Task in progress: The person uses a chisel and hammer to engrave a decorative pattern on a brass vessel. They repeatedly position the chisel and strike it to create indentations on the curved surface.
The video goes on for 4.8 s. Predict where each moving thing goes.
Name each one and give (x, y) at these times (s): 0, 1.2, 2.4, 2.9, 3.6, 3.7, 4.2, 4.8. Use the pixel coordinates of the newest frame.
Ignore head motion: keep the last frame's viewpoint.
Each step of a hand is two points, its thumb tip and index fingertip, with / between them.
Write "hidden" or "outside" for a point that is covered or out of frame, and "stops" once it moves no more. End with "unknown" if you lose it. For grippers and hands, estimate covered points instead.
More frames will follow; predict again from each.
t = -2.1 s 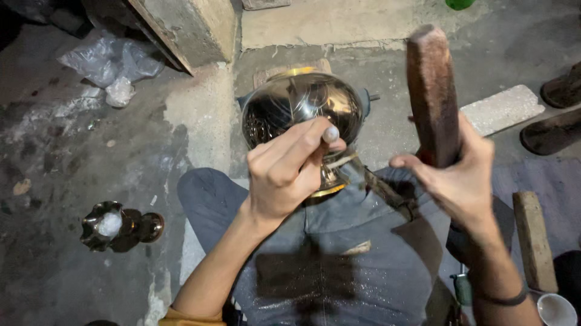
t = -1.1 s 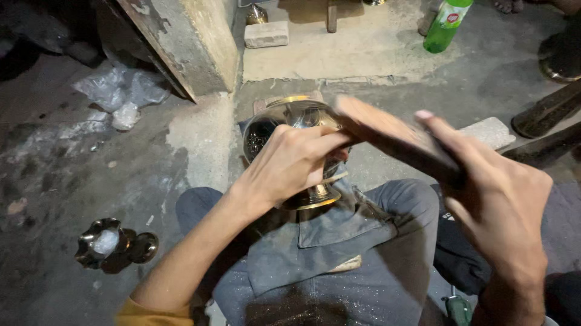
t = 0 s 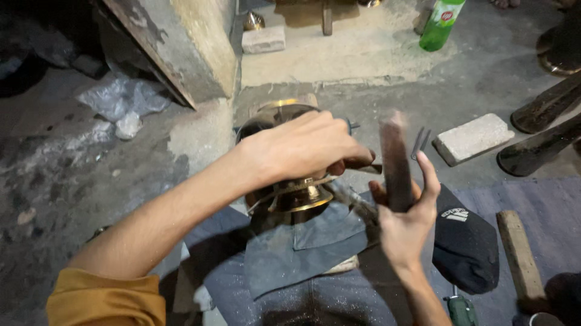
wooden mallet stick: (396, 168) (429, 211) (429, 209) (396, 202) (321, 239) (322, 245) (369, 201) (423, 158)
small engraving chisel: (361, 166) (233, 243) (230, 246) (256, 235) (254, 235) (253, 235) (251, 235) (316, 157)
round engraved brass vase: (292, 151) (292, 151) (292, 151) (292, 151) (276, 160) stops
left hand: (328, 161)/(363, 156) (243, 245)/(239, 241) (238, 246)/(235, 241) (267, 244)/(269, 240) (280, 264)/(277, 230) (281, 269)/(277, 245) (267, 229)/(266, 199) (298, 170)/(317, 152)
right hand: (378, 197)/(421, 161) (402, 232)/(416, 225) (399, 226)/(413, 221) (372, 221)/(392, 201) (326, 240)/(332, 216) (330, 240)/(334, 218) (354, 223)/(362, 199) (381, 191)/(409, 175)

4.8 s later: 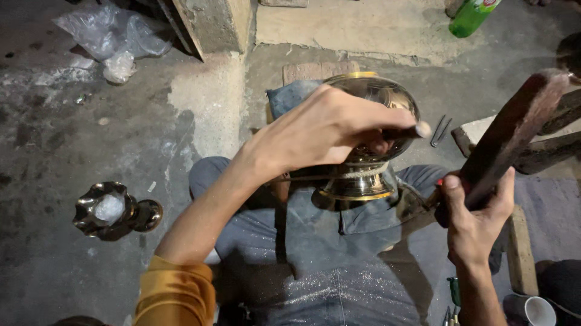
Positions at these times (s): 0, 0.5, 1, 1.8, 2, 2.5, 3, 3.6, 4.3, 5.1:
wooden mallet stick: (501, 147) (533, 179) (488, 133) (363, 69) (321, 116) (308, 97) (290, 127) (419, 157) (359, 237) (358, 271)
small engraving chisel: (404, 132) (414, 147) (403, 136) (324, 127) (314, 148) (322, 134) (305, 153) (283, 176) (316, 215) (322, 222)
round engraved brass vase: (361, 129) (361, 129) (361, 129) (361, 129) (361, 129) (361, 129) (361, 129) (361, 129) (356, 136) (351, 154)
left hand: (372, 144)/(414, 127) (362, 139)/(421, 130) (361, 131)/(409, 127) (330, 129)/(330, 130) (332, 139)/(330, 135) (336, 142)/(332, 138) (328, 143)/(321, 138) (308, 175)/(304, 171) (314, 236)/(314, 194) (331, 232)/(322, 206)
right hand: (447, 176)/(474, 163) (499, 173)/(532, 153) (474, 151)/(517, 111) (426, 107)/(366, 33) (407, 116)/(340, 68) (339, 113)/(312, 33) (378, 95)/(266, 68) (431, 186)/(448, 159) (386, 216)/(389, 204) (372, 240)/(368, 236)

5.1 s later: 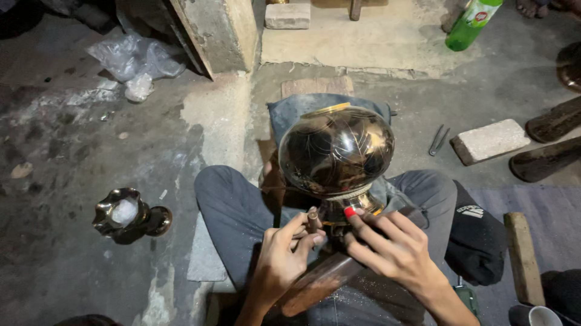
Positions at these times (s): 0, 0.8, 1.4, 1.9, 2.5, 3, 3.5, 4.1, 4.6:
wooden mallet stick: (343, 267) (401, 221) (476, 68) (459, 43) (420, 83) (445, 31) (337, 79) (400, 72) (523, 88)
small engraving chisel: (313, 223) (243, 177) (338, 105) (362, 105) (370, 115) (341, 119) (331, 122) (330, 112) (380, 110)
left hand: (321, 232)/(313, 208) (267, 172)/(263, 166) (341, 123)/(342, 106) (350, 120)/(364, 101) (351, 131)/(370, 109) (334, 132)/(342, 101) (330, 140)/(332, 119) (356, 128)/(355, 101) (364, 132)/(378, 104)
right hand: (357, 238)/(352, 234) (405, 226)/(398, 190) (440, 107)/(455, 93) (456, 95)/(433, 42) (445, 107)/(437, 69) (398, 47)/(410, 20) (407, 81)/(372, 54) (403, 94)/(400, 55) (456, 101)/(470, 89)

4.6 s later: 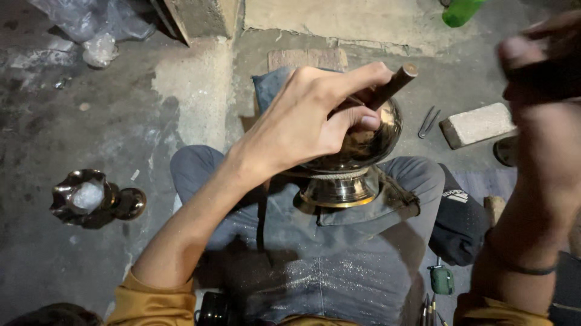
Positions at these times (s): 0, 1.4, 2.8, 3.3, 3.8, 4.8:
wooden mallet stick: (549, 72) (463, 140) (300, 103) (318, 132) (508, 110) (513, 180)
small engraving chisel: (386, 91) (394, 140) (311, 129) (349, 124) (389, 119) (402, 159)
left hand: (365, 116)/(383, 83) (343, 125)/(412, 119) (326, 134)/(327, 133) (307, 127)/(303, 130) (360, 135)/(388, 118) (347, 143)/(413, 147)
right hand: (469, 84)/(488, 70) (457, 136)/(495, 117) (338, 69)/(279, 47) (394, 105)/(340, 55) (440, 132)/(451, 122) (453, 158)/(493, 146)

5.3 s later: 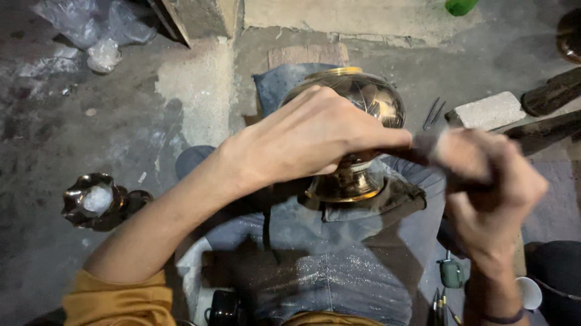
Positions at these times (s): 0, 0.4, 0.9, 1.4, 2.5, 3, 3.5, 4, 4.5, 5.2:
wooden mallet stick: (465, 158) (453, 132) (409, 88) (357, 95) (520, 82) (554, 166) (449, 190) (516, 190) (559, 132) (339, 94)
small engraving chisel: (404, 152) (379, 138) (345, 121) (317, 132) (394, 141) (394, 151) (394, 171) (385, 165) (374, 146) (301, 138)
left hand: (355, 139)/(417, 137) (357, 142)/(383, 137) (350, 138)/(359, 120) (329, 133)/(334, 119) (357, 145)/(386, 134) (350, 144)/(405, 135) (349, 144)/(406, 160) (347, 150)/(402, 156) (349, 162)/(368, 137) (313, 140)/(319, 138)
right hand: (458, 150)/(483, 122) (468, 130)/(507, 88) (448, 101)/(434, 47) (415, 86)/(361, 43) (452, 106)/(475, 71) (470, 144)/(486, 140) (428, 164)/(445, 158) (443, 168)/(467, 152) (459, 117)/(505, 76) (401, 89)/(353, 50)

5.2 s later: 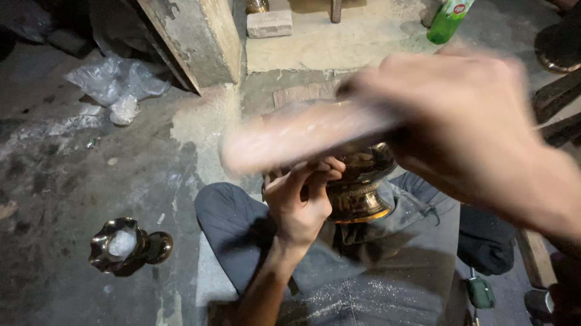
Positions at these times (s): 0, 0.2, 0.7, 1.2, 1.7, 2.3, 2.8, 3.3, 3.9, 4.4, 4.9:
wooden mallet stick: (345, 127) (286, 171) (325, 152) (479, 162) (528, 197) (516, 205) (504, 199) (502, 225) (374, 84) (341, 162) (423, 121)
small engraving chisel: (313, 168) (320, 168) (334, 169) (350, 170) (396, 175) (397, 191) (402, 198) (293, 165) (299, 186) (332, 181) (370, 176)
left hand: (324, 169)/(330, 167) (320, 175)/(326, 176) (319, 177)/(307, 177) (359, 182)/(362, 163) (343, 184)/(395, 167) (354, 178)/(399, 180) (339, 182)/(381, 185) (318, 165)/(310, 152) (319, 187)/(304, 186) (310, 183)/(306, 178) (349, 191)/(362, 174)
right hand: (399, 118)/(353, 91) (333, 147)/(300, 127) (344, 131)/(274, 119) (446, 170)/(466, 138) (483, 184)/(497, 170) (506, 181)/(500, 194) (449, 197)/(461, 182) (460, 222)/(482, 220) (394, 115)/(396, 71) (372, 167)/(280, 143) (431, 152)/(427, 89)

